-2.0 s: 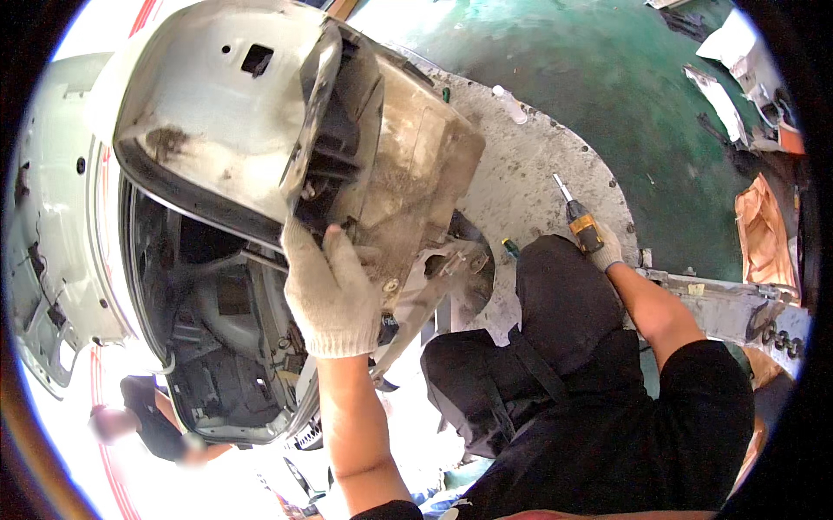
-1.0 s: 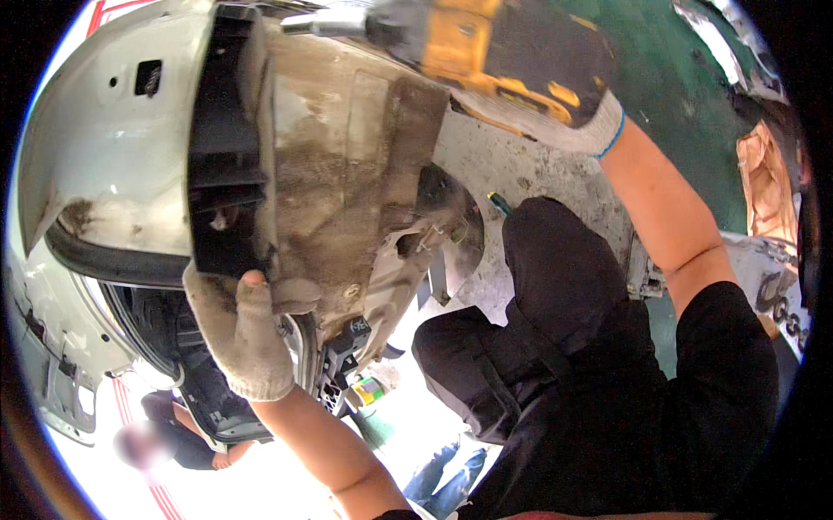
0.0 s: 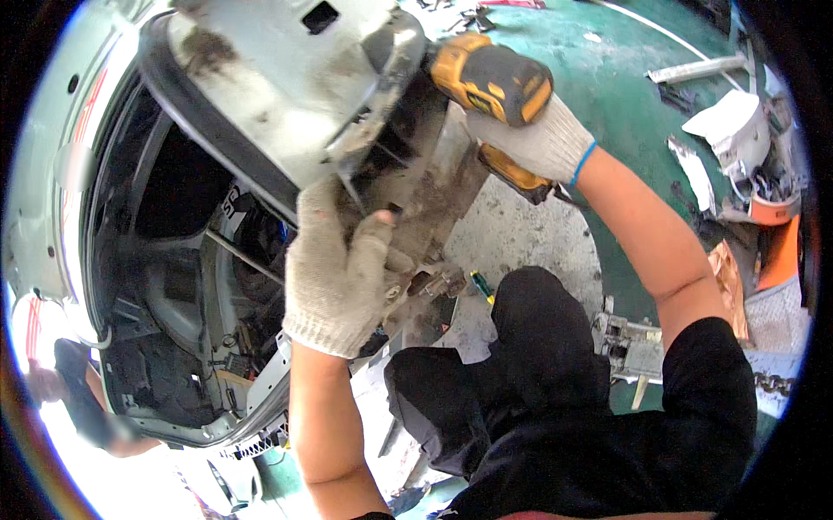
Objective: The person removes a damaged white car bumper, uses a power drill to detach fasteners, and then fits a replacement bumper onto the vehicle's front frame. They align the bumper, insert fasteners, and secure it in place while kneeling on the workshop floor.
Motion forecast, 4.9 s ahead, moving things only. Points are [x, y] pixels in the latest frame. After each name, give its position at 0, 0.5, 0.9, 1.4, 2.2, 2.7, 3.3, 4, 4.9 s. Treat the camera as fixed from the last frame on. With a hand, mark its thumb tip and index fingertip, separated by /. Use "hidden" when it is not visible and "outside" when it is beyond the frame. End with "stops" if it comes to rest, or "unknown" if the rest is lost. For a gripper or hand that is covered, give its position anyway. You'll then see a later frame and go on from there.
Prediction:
yellow and black cordless drill: [492, 86] [530, 81] [531, 73] [510, 88] [507, 90] [498, 102] [525, 114] [561, 263] [565, 267]
left hand: [377, 216]/[356, 187] [434, 194]/[378, 159] [444, 202]/[406, 171] [401, 205]/[362, 172] [392, 207]/[361, 180] [383, 210]/[356, 173] [372, 204]/[346, 188] [359, 209]/[321, 191] [368, 207]/[347, 180]
right hand: [469, 124]/[470, 101] [526, 91]/[522, 69] [525, 93]/[520, 71] [488, 124]/[489, 108] [474, 127]/[481, 107] [471, 142]/[482, 118] [493, 149]/[491, 126] [554, 264]/[551, 257] [418, 60]/[437, 48]

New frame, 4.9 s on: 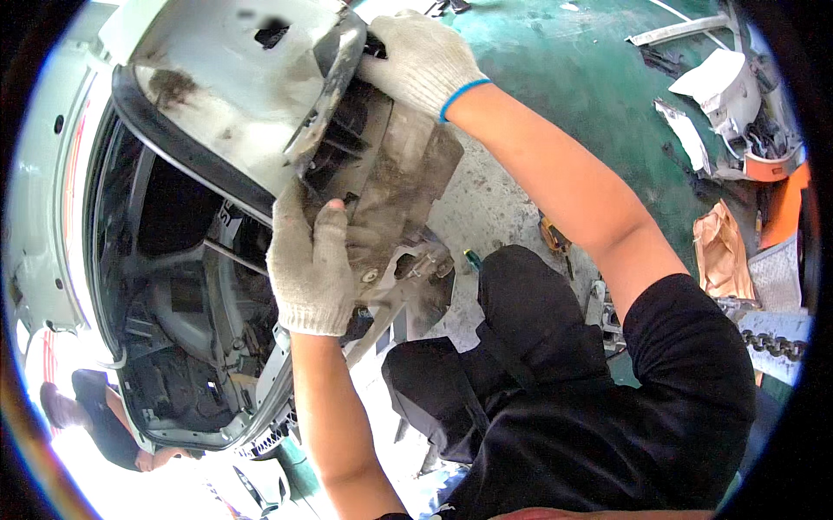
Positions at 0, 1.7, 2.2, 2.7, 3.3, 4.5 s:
long chrome socket: hidden hidden hidden [347, 92] [293, 202] [260, 287]

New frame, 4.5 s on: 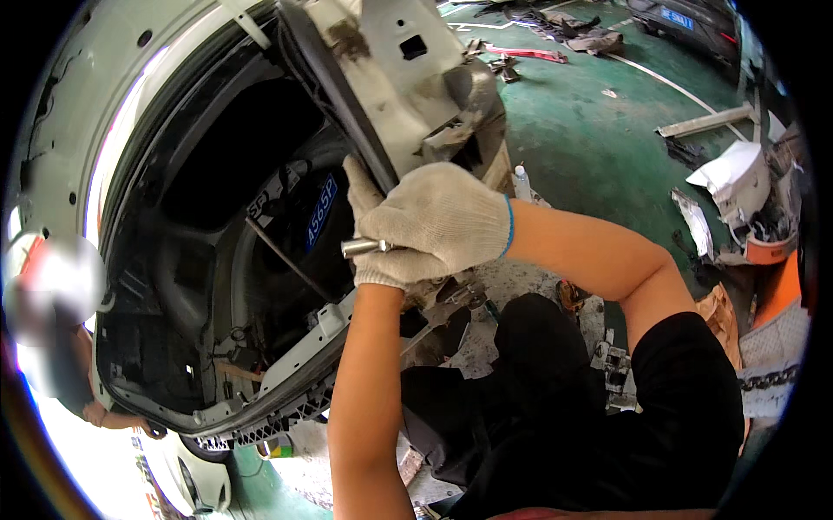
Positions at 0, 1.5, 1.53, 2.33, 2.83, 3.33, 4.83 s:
long chrome socket: [364, 247] [623, 305] [623, 308] [610, 311] [611, 313] [608, 316] hidden
left hand: [444, 204]/[353, 157] [438, 220]/[411, 163] [438, 220]/[410, 164] [434, 239]/[357, 199] [418, 255]/[323, 224] [425, 245]/[341, 225] [445, 229]/[392, 192]
right hand: [382, 270]/[390, 240] [619, 305]/[619, 307] [618, 307]/[619, 309] [606, 308]/[610, 314] stops

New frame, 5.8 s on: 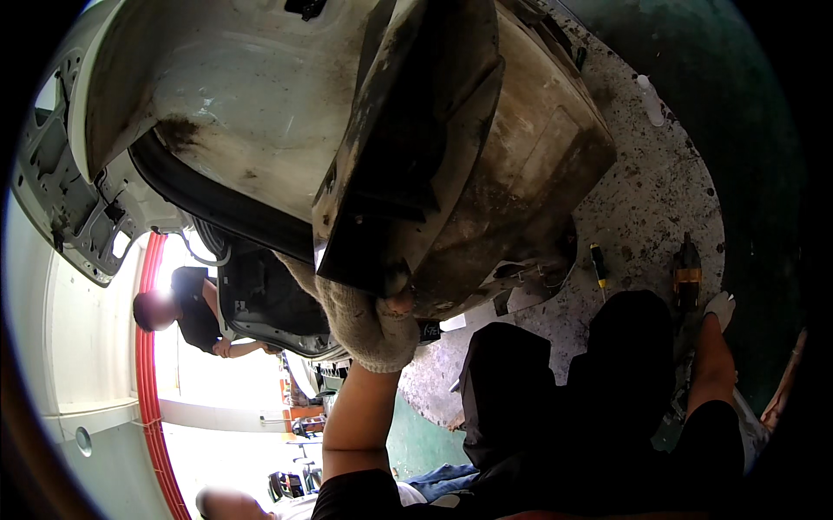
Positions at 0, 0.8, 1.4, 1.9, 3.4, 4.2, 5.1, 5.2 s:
left hand: [408, 300]/[347, 235] [409, 300]/[347, 237] [416, 297]/[356, 233] [426, 278]/[363, 222] [170, 157]/[182, 136] [172, 13]/[198, 7] [125, 189]/[142, 190] [132, 212]/[141, 216]
right hand: [728, 293]/[731, 300] [728, 293]/[730, 301] [727, 292]/[729, 301] [730, 303]/[733, 305] [106, 61]/[116, 24] [110, 70]/[120, 41] [107, 61]/[115, 35] [109, 60]/[114, 36]

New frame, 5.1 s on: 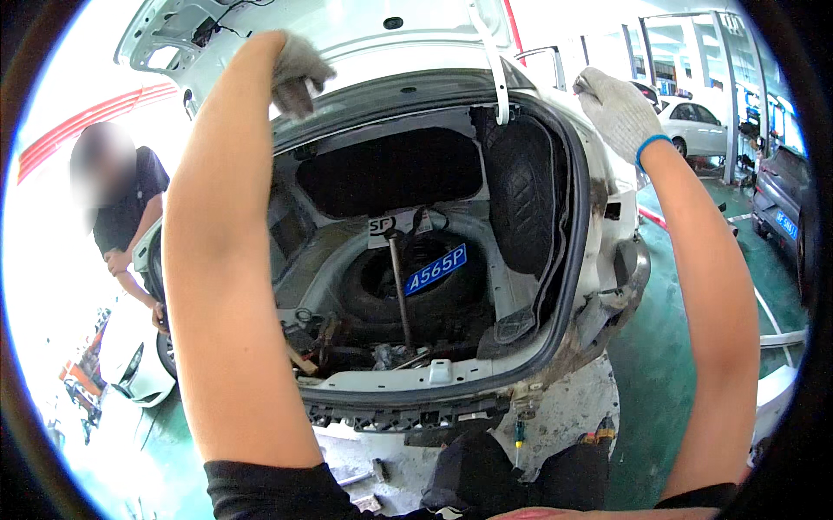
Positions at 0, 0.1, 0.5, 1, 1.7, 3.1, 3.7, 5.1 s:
long chrome socket: [578, 88] [575, 86] [576, 82] [598, 70] hidden [608, 238] stops
white car trunk lid: [332, 26] [332, 26] [332, 26] [307, 3] [278, 7] [483, 285] [490, 283] [501, 287]
left hand: [336, 51]/[316, 70] [308, 69]/[283, 78] [297, 106]/[271, 89] [252, 35]/[215, 18] outside [465, 404]/[478, 351] [540, 319]/[496, 311] [519, 296]/[512, 292]
right hand: [586, 92]/[588, 85] [584, 91]/[587, 83] [578, 90]/[582, 85] [599, 77]/[606, 76] [614, 97]/[608, 85] [609, 248]/[609, 239] stops

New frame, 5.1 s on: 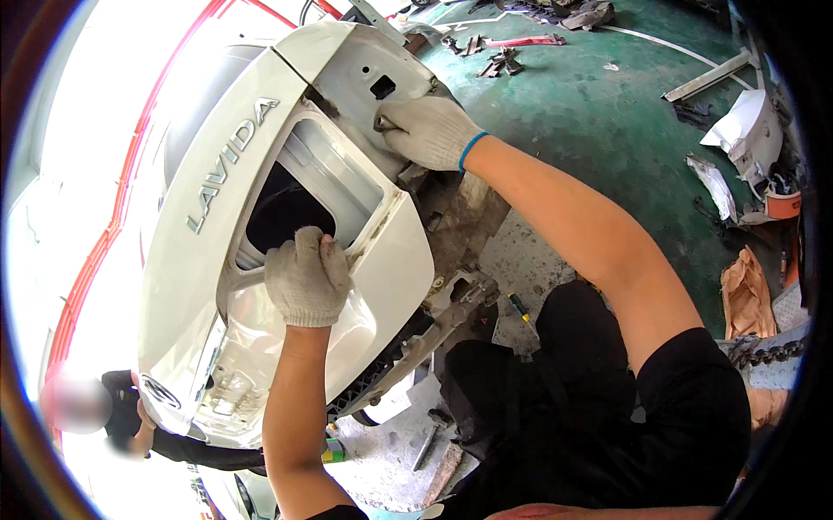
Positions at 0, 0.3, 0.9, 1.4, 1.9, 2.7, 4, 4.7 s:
long chrome socket: [383, 123] [404, 127] [449, 203] [451, 196] [447, 198] [444, 195] [455, 256] [446, 243]
white car trunk lid: [260, 266] [272, 262] [289, 259] [290, 256] [289, 260] [289, 257] [301, 254] [302, 258]
left hand: [328, 239]/[321, 241] [325, 239]/[319, 239] [324, 237]/[315, 240] [319, 238]/[315, 239] [323, 238]/[318, 236] [319, 239]/[317, 239] [360, 238]/[345, 247] [368, 235]/[353, 245]
right hand: [388, 132]/[390, 122] [403, 137]/[395, 128] [434, 211]/[437, 195] [437, 207]/[440, 199] [434, 207]/[437, 199] [433, 202]/[437, 191] [435, 255]/[434, 239] [419, 241]/[422, 238]

